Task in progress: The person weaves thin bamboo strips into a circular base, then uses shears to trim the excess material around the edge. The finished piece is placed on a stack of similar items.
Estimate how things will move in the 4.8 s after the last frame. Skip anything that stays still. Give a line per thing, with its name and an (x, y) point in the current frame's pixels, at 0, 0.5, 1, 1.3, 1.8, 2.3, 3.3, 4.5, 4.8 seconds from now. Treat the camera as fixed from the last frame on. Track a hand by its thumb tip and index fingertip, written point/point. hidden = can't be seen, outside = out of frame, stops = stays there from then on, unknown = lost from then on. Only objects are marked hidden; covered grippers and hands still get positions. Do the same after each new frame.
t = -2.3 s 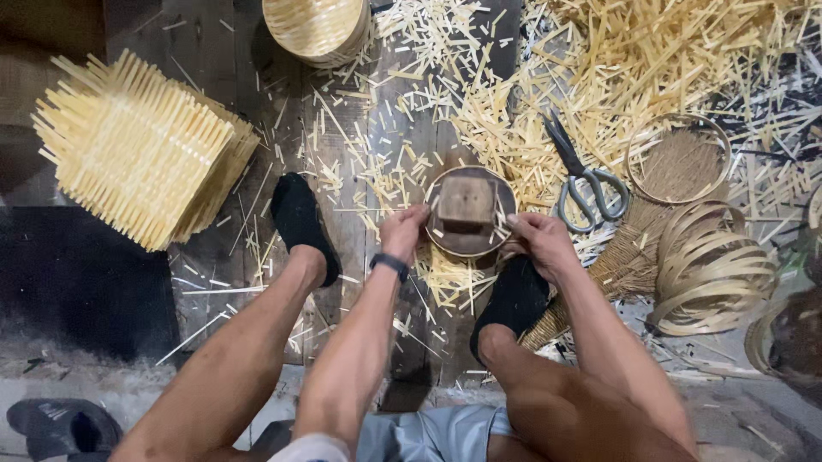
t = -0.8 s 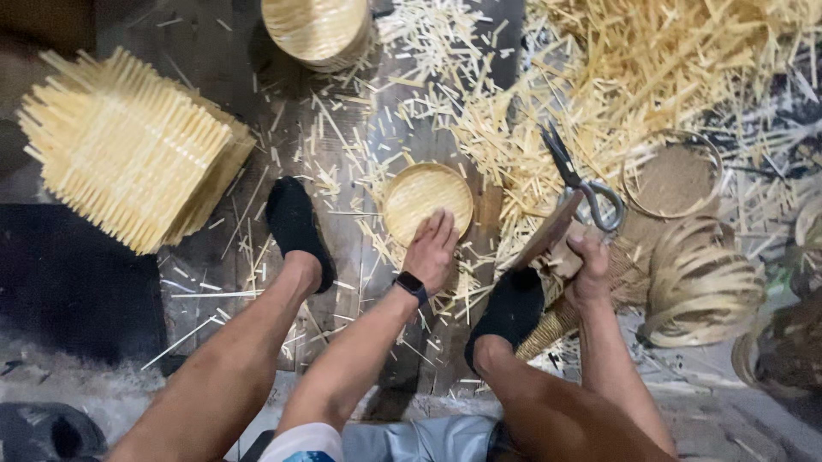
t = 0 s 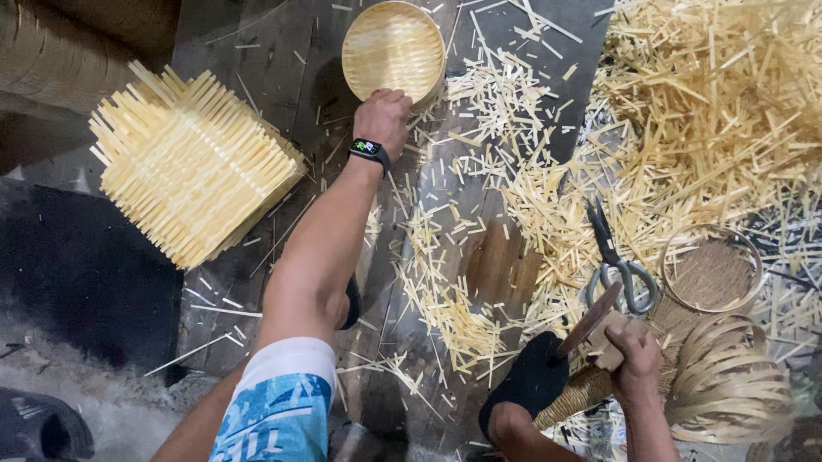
round wooden mold with block handle: (595, 323) (510, 304) (481, 300) (501, 324) (501, 324) (501, 324) hidden hidden hidden
woven bamboo mat: (193, 164) (193, 164) (184, 159) (149, 157) (476, 273) (469, 293) (482, 268) (511, 283) (511, 283)
thin bamboo hoop: (710, 268) (710, 268) (710, 268) (710, 268) (710, 268) (710, 268) (710, 268) (754, 272) (609, 290)
left hand: (396, 115)/(405, 111) (486, 251)/(488, 250) (230, 198)/(204, 169) (161, 171)/(159, 162) (459, 319)/(461, 310) (428, 294)/(431, 289) (425, 285)/(414, 267) (440, 244)/(421, 221) (543, 252)/(559, 242)
right hand: (617, 332)/(606, 321) (568, 289)/(535, 278) (524, 294)/(510, 300) (551, 291)/(551, 288) (567, 295)/(536, 291) (523, 301)/(513, 290) (552, 271)/(555, 264) (722, 290)/(722, 290) (672, 364)/(672, 346)

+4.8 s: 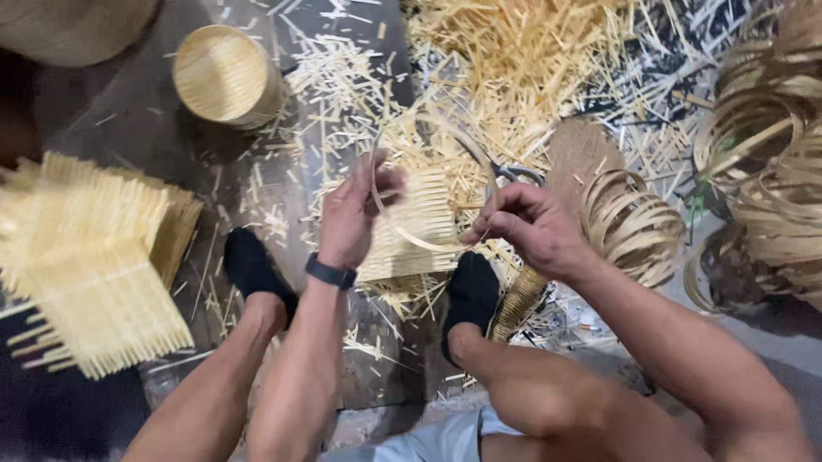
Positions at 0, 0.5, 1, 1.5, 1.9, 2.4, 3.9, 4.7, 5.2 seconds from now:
thin bamboo hoop: (433, 182) (418, 330) (401, 339) (366, 226) (374, 256) (383, 238) (398, 227) stops
left hand: (361, 171)/(380, 162) (357, 231)/(406, 262) (355, 199)/(394, 254) (297, 202)/(313, 192) (314, 200)/(316, 228) (341, 223)/(338, 220) (357, 227)/(350, 223) (393, 186)/(391, 182) (387, 183)/(386, 181)
right hand: (499, 216)/(496, 203) (395, 272)/(381, 259) (394, 270)/(392, 268) (416, 174)/(403, 186) (417, 185)/(420, 217) (429, 219)/(437, 214) (434, 213)/(441, 203) (411, 265)/(414, 279) (411, 259)/(416, 268)

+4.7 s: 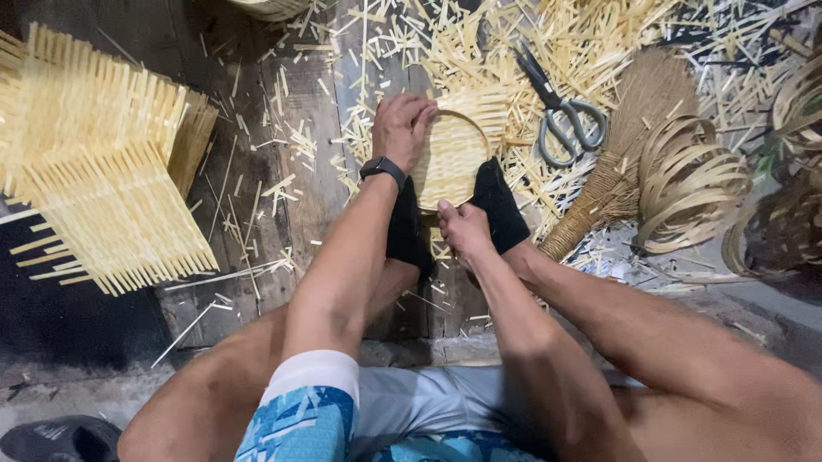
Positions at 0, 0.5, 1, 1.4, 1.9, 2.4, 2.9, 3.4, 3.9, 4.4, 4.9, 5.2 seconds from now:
woven bamboo mat: (447, 151) (447, 151) (435, 159) (430, 160) (439, 161) (438, 159) (464, 180) hidden hidden hidden (446, 142) (441, 147)
large metal shears: (556, 107) (556, 107) (556, 107) (556, 107) (556, 107) (556, 107) (556, 107) (556, 107) (555, 112) (539, 149) (512, 133) (516, 134)
left hand: (433, 108)/(432, 103) (428, 104)/(425, 102) (425, 108)/(419, 114) (419, 109)/(406, 126) (394, 123)/(378, 123) (394, 144)/(392, 147) (436, 194)/(450, 181) (359, 178)/(355, 169) (474, 171)/(417, 136) (456, 161)/(431, 110) (458, 172)/(441, 115) (450, 175)/(428, 115)
right hand: (442, 202)/(443, 217) (444, 195)/(449, 206) (439, 106)/(445, 115) (443, 100)/(449, 126) (407, 103)/(421, 113) (436, 63)/(432, 95) (555, 152)/(566, 126) (427, 176)/(430, 121) (524, 130)/(549, 108) (527, 167)/(549, 155) (515, 154)/(542, 141) (523, 145)/(538, 132)

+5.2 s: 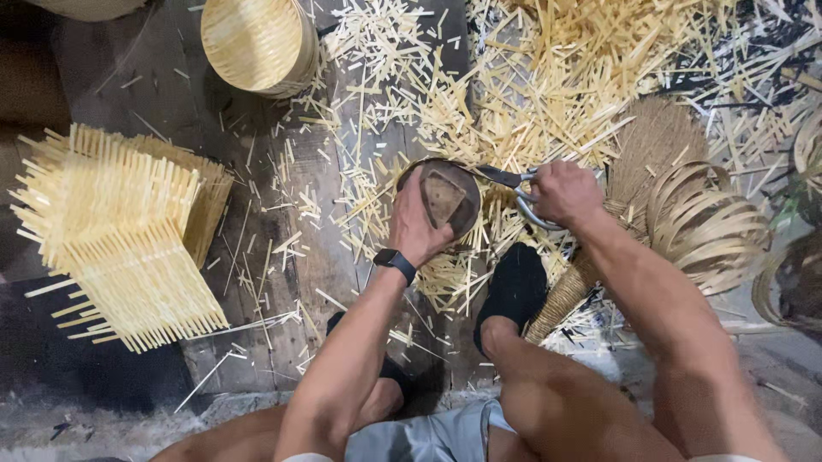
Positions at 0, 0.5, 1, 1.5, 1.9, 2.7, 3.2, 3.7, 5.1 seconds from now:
large metal shears: (519, 181) (511, 177) (501, 175) (513, 182) (515, 179) (513, 178) (518, 179) (499, 173) (573, 164)
left hand: (450, 226)/(426, 171) (435, 231)/(445, 175) (453, 228)/(418, 170) (452, 230)/(423, 169) (450, 230)/(415, 166) (434, 234)/(443, 173) (465, 226)/(416, 170) (440, 243)/(444, 173) (427, 179)/(418, 164)
right hand: (528, 190)/(544, 177) (512, 191)/(542, 176) (518, 191)/(542, 178) (513, 200)/(545, 193) (520, 190)/(544, 183) (527, 192)/(550, 188) (517, 192)/(548, 180) (514, 197)/(548, 185) (552, 193)/(586, 170)

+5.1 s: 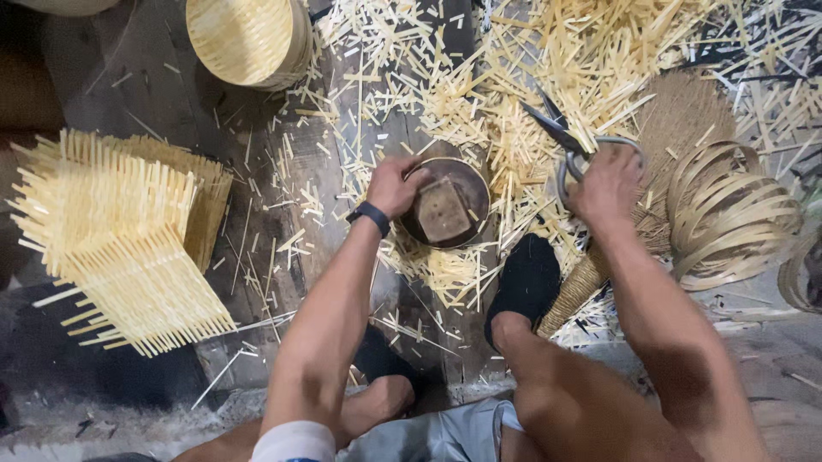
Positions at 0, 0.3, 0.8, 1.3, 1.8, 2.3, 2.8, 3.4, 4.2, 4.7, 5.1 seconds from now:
round wooden mold with block handle: (444, 204) (455, 217) (456, 215) (454, 200) (450, 209) (501, 204) (532, 203) (539, 210) (403, 197) (439, 201) hidden
woven bamboo mat: (447, 204) (457, 215) (456, 214) (456, 205) (435, 196) (435, 191) (402, 177) (228, 17) (210, 35) stops
woven bamboo mat with long loose strips: (146, 289) (146, 289) (146, 289) (146, 289) (146, 289) (146, 289) (146, 289) (146, 289) (108, 304) (193, 211) (395, 214)
thin bamboo hoop: (447, 203) (457, 214) (456, 214) (456, 204) (441, 200) (435, 191) (402, 177) (228, 17) (210, 35) stops
left hand: (425, 169)/(416, 154) (448, 177)/(445, 167) (416, 216)/(411, 213) (422, 223)/(426, 228) (416, 224)/(413, 211) (396, 169)/(402, 172) (439, 211)/(438, 188) (250, 83)/(257, 67) (175, 263)/(203, 268) (281, 249)/(287, 246) (415, 244)/(419, 242)
right hand: (558, 180)/(593, 154) (484, 199)/(490, 200) (494, 219)/(494, 224) (493, 219)/(494, 226) (483, 214)/(491, 199) (519, 203)/(508, 187) (553, 199)/(547, 181) (555, 212)/(545, 196) (427, 213)/(428, 177) (459, 211)/(466, 193) (465, 195)/(468, 187)

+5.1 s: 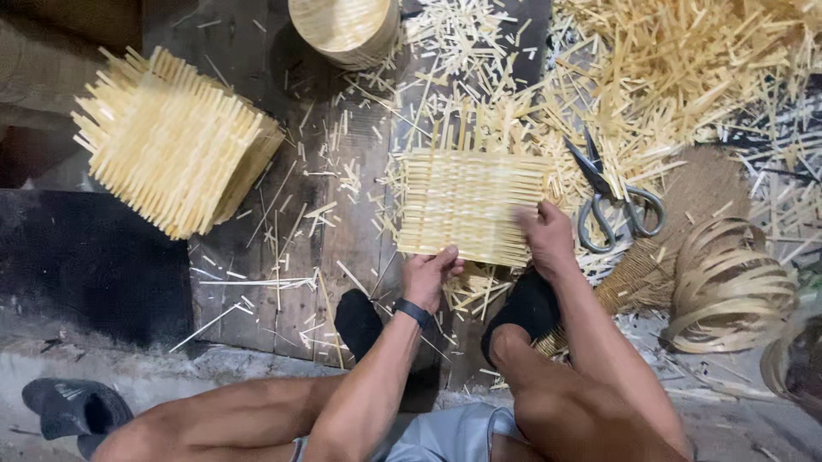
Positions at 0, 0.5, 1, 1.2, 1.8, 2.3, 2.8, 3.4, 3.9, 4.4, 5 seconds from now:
woven bamboo mat with long loose strips: (470, 203) (478, 203) (530, 210) (468, 251) stops
thin bamboo hoop: hidden hidden hidden hidden hidden (560, 376) (493, 232) (480, 271) (476, 210) stops
left hand: (453, 248)/(455, 248) (429, 204)/(418, 193) (419, 207)/(409, 196) (403, 200)/(378, 180) (367, 202)/(348, 187) (528, 198)/(572, 286) (395, 187)/(422, 193) (437, 194)/(419, 220) (424, 191)/(423, 184) (428, 196)/(419, 188) (428, 201)/(420, 193)
right hand: (516, 211)/(517, 206) (511, 213)/(525, 205) (584, 219)/(598, 212) (718, 314)/(749, 332) outside (523, 302)/(539, 279) (626, 180)/(577, 190) (547, 212)/(562, 248) (525, 205)/(533, 199) stops

